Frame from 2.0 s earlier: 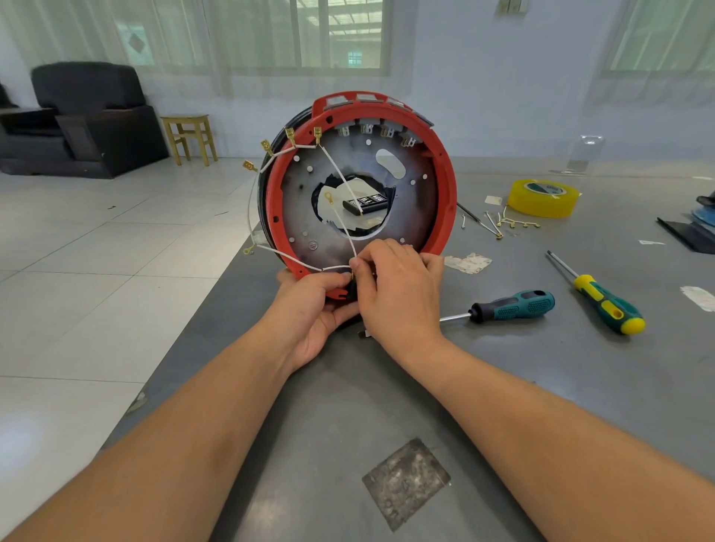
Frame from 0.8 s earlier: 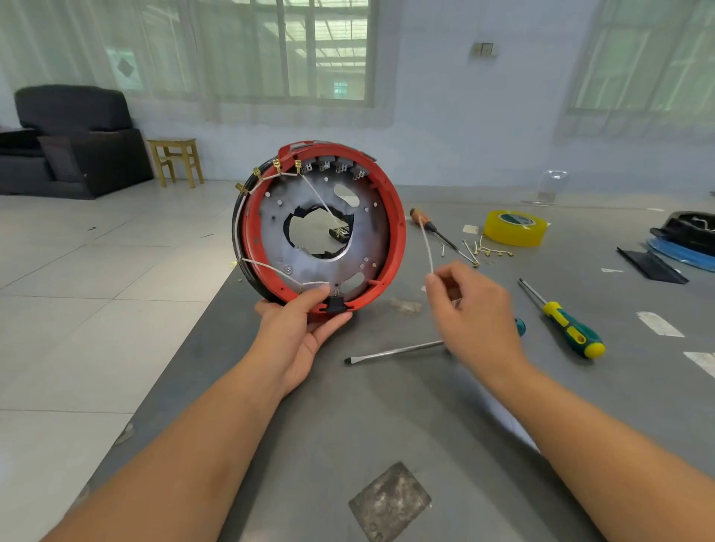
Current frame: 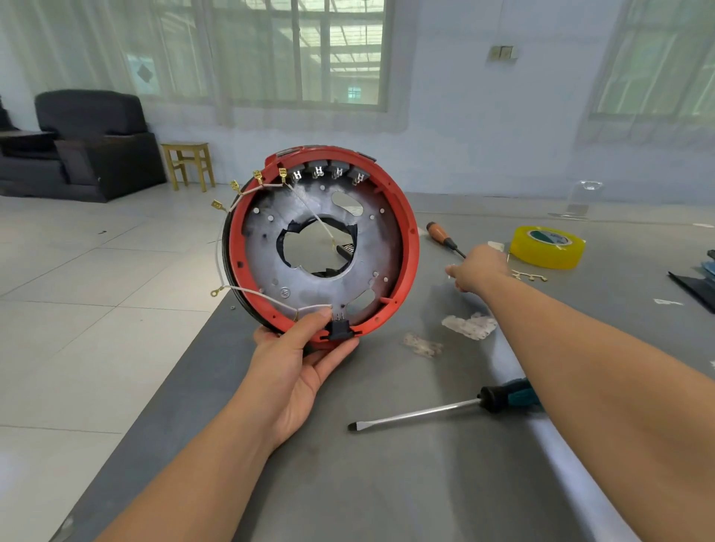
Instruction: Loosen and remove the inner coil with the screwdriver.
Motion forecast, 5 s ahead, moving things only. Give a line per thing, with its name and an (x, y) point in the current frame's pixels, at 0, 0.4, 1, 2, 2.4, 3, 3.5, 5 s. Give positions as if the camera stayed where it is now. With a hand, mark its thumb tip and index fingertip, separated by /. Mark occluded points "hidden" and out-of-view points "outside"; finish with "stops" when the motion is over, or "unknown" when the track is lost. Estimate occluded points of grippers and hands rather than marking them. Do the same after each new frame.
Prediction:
round red and black casing: (321, 242) (322, 247) (323, 246) (323, 245) (330, 252) (339, 257) (365, 261) (405, 269)
short white wire: (450, 277) (448, 273) (465, 264) (469, 275) (472, 281) stops
teal-handled flat screwdriver: (480, 400) (480, 400) (480, 400) (480, 400) (488, 417) (515, 419) (525, 381) (517, 382)
left hand: (332, 315)/(316, 307) (333, 315)/(316, 307) (332, 314)/(316, 303) (331, 313)/(317, 307) (329, 323)/(322, 313) (330, 341)/(316, 317) (336, 356)/(320, 313) (350, 368)/(328, 303)
right hand: (451, 271)/(468, 278) (433, 284)/(441, 268) (441, 280)/(468, 287) (434, 262)/(434, 282) (470, 395)/(467, 371) (481, 398)/(482, 391) (511, 342)/(539, 360) (503, 354)/(518, 356)

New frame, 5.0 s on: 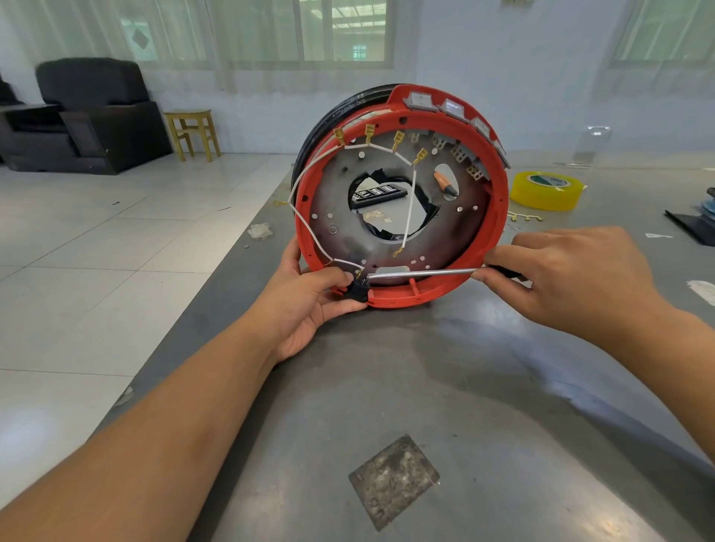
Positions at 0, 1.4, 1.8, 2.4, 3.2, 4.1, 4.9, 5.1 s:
round red and black casing: (400, 197) (372, 191) (360, 189) (352, 189) (353, 192) (333, 243) (338, 238) (338, 238)
long white wire with brass terminals: (341, 148) (449, 202) (467, 205) (360, 325) (346, 342) (356, 347) (367, 338) (355, 291)
teal-handled flat screwdriver: (489, 272) (482, 286) (499, 286) (507, 305) (549, 302) stops
left hand: (352, 285)/(331, 232) (346, 279)/(326, 244) (339, 274)/(319, 245) (336, 266)/(313, 244) (337, 251)/(302, 235) (302, 245)/(297, 256) (365, 274)/(376, 283) (333, 236)/(345, 238)
right hand: (483, 260)/(499, 267) (469, 276)/(485, 289) (485, 281)/(488, 287) (495, 305)/(490, 301) (419, 284)/(419, 290) (433, 284)/(436, 299) (442, 258)/(452, 242) (461, 248)/(470, 241)

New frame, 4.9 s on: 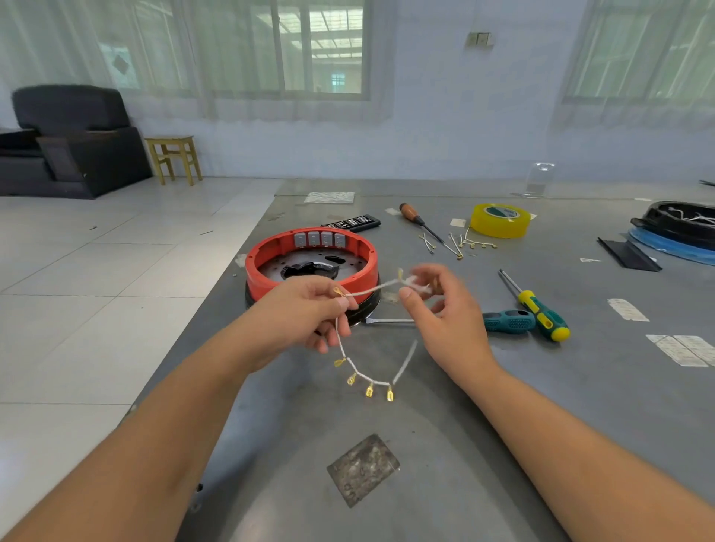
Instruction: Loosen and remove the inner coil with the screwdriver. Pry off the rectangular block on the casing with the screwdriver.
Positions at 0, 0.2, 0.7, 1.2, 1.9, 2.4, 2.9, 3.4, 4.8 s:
round red and black casing: (313, 266) (313, 266) (313, 266) (313, 266) (313, 266) (313, 266) (313, 266) (313, 266) (319, 280)
long white wire with brass terminals: (343, 355) (332, 316) (356, 306) (396, 288) (459, 241) (471, 246) (477, 240) (478, 247) (478, 247)
teal-handled flat screwdriver: (494, 322) (494, 322) (494, 322) (494, 322) (494, 322) (494, 322) (494, 322) (494, 322) (480, 301)
left hand: (340, 302)/(349, 309) (312, 270)/(323, 272) (318, 272)/(327, 278) (361, 273)/(342, 244) (428, 316)/(434, 309) (428, 316)/(435, 310) (420, 317)/(429, 317) (420, 309)/(427, 310) (317, 304)/(315, 290)
right hand: (402, 287)/(410, 274) (417, 279)/(426, 272) (403, 304)/(400, 307) (441, 276)/(439, 281) (484, 243)/(479, 244) (499, 244)/(502, 245) (461, 252)/(456, 247) (442, 264)/(434, 269) (495, 312)/(494, 312)

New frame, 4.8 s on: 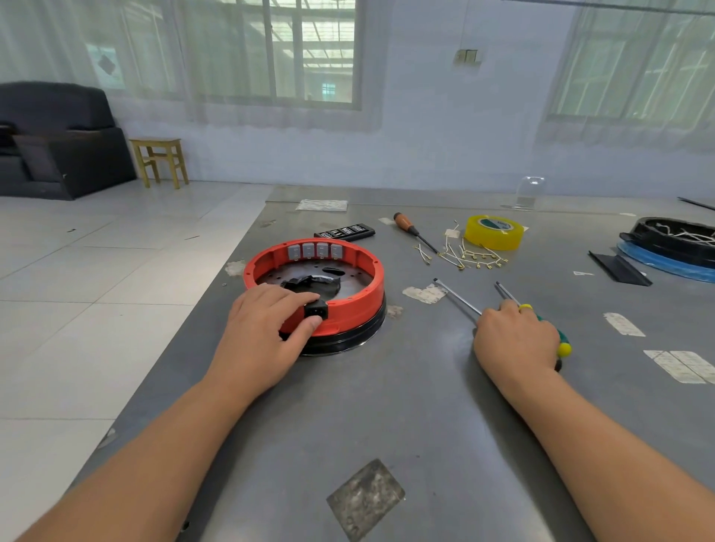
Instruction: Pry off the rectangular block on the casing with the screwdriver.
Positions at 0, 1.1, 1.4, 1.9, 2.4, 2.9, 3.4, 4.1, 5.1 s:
teal-handled flat screwdriver: (480, 315) (496, 329) stops
small black power socket: (316, 310) (316, 310) (316, 310) (316, 310) (316, 310) (316, 310) (326, 307) (326, 310) (327, 295)
left hand: (314, 317)/(311, 302) (280, 313)/(280, 284) (297, 318)/(276, 278) (301, 324)/(278, 281) (301, 324)/(283, 285) (310, 322)/(299, 274) (327, 307)/(335, 295) (325, 301)/(335, 294) (333, 301)/(315, 280)
right hand: (495, 326)/(493, 326) (271, 280)/(297, 305) (260, 279)/(299, 299) (261, 281)/(305, 303) (264, 273)/(308, 304) (356, 275)/(352, 303) (357, 276)/(353, 304) (357, 275)/(352, 303) (355, 273)/(347, 289)

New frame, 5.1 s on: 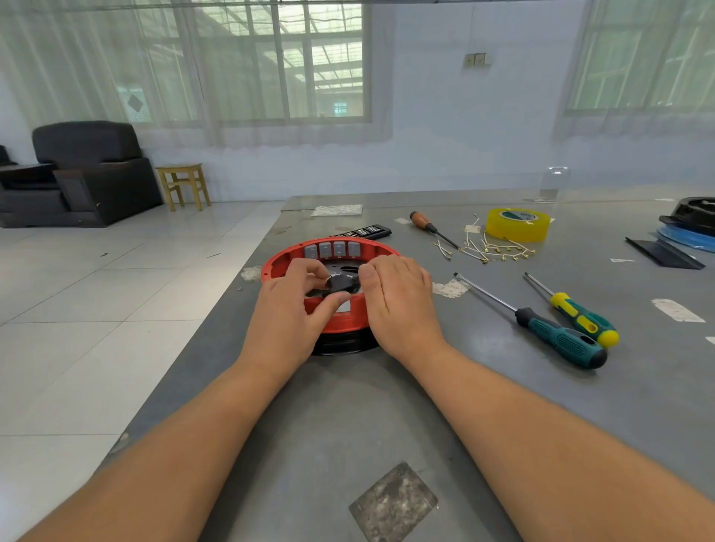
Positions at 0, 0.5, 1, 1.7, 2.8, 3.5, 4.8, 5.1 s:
round red and black casing: (333, 291) (336, 285) (336, 284) (334, 277) (321, 291) (341, 306) (326, 297) (325, 299)
teal-handled flat screwdriver: (530, 320) (530, 320) (530, 320) (530, 320) (530, 320) (530, 320) (505, 308) (454, 272)
small black power socket: (341, 284) (348, 281) (394, 246) (429, 259) stops
left hand: (349, 294)/(329, 273) (336, 299)/(331, 279) (369, 299)/(359, 290) (360, 299)/(355, 299) (333, 319)/(347, 307) (297, 293)/(306, 304) (315, 309)/(326, 295) (307, 293)/(304, 260)
right hand: (370, 263)/(363, 282) (341, 282)/(349, 270) (392, 244)/(395, 243) (433, 259)/(429, 256) (374, 306)/(371, 290) (359, 331)/(381, 300) (512, 322)/(509, 306) (459, 284)/(450, 263)

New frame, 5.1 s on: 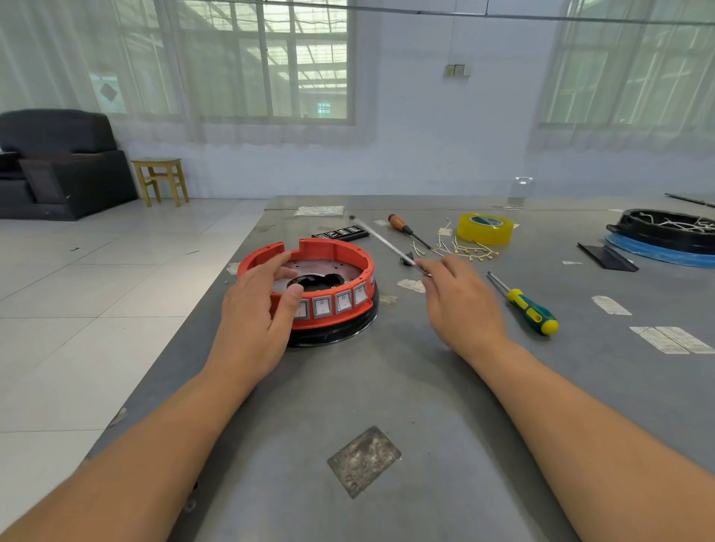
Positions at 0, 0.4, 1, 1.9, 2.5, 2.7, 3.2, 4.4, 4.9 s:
round red and black casing: (309, 289) (308, 289) (306, 289) (292, 283) stops
teal-handled flat screwdriver: (422, 268) (387, 288) (387, 295) (407, 308) (406, 311) (404, 312) (404, 308) (404, 316) (404, 306)
left hand: (294, 284)/(291, 255) (286, 273)/(293, 271) (297, 288)/(310, 278) (295, 291)/(306, 273) (295, 288)/(311, 280) (295, 291)/(307, 280) (298, 293)/(308, 275) (301, 299)/(315, 288) (301, 296)/(317, 287)
right hand: (427, 279)/(420, 261) (395, 296)/(377, 279) (385, 290)/(404, 307) (400, 305)/(425, 322) (396, 306)/(423, 322) (396, 305)/(425, 325) (393, 303)/(418, 318) (392, 309)/(424, 325) (392, 302)/(409, 308)

